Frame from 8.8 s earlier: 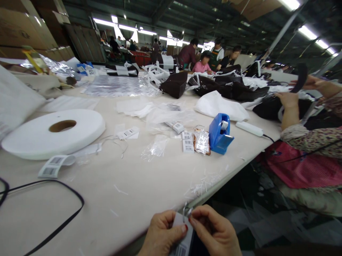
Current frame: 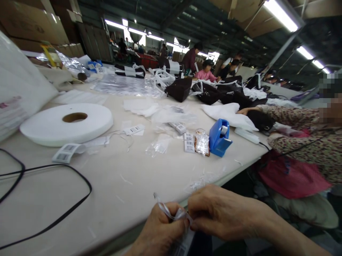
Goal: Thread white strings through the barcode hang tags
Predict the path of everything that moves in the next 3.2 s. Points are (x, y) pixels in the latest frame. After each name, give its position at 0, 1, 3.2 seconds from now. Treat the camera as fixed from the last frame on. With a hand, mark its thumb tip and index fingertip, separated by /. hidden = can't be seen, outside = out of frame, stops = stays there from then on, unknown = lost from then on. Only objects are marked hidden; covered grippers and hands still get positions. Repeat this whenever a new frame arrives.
grey barcode hang tag with white string: (183, 240) (178, 243) (180, 217)
left hand: (197, 217)/(189, 225) (184, 225)/(183, 230) (184, 202)/(182, 206)
right hand: (197, 227)/(203, 230) (188, 234)/(194, 226) (171, 221)/(167, 226)

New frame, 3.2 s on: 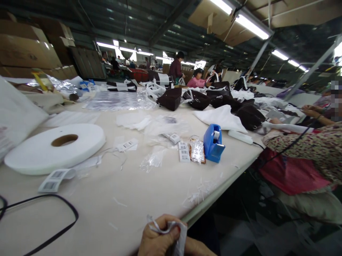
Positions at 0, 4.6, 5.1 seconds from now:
right hand: (171, 244)/(167, 250) (132, 158)/(127, 163) (132, 155)/(129, 160)

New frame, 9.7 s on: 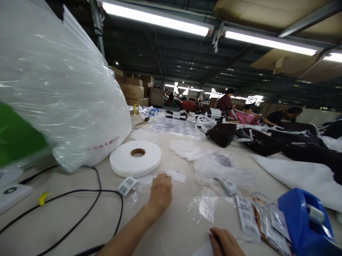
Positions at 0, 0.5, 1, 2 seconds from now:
white hang tag with string: (176, 176) (176, 176) (183, 181) outside
left hand: (172, 187)/(172, 185) (169, 170)/(167, 167) (180, 162)/(181, 166) outside/(206, 222)

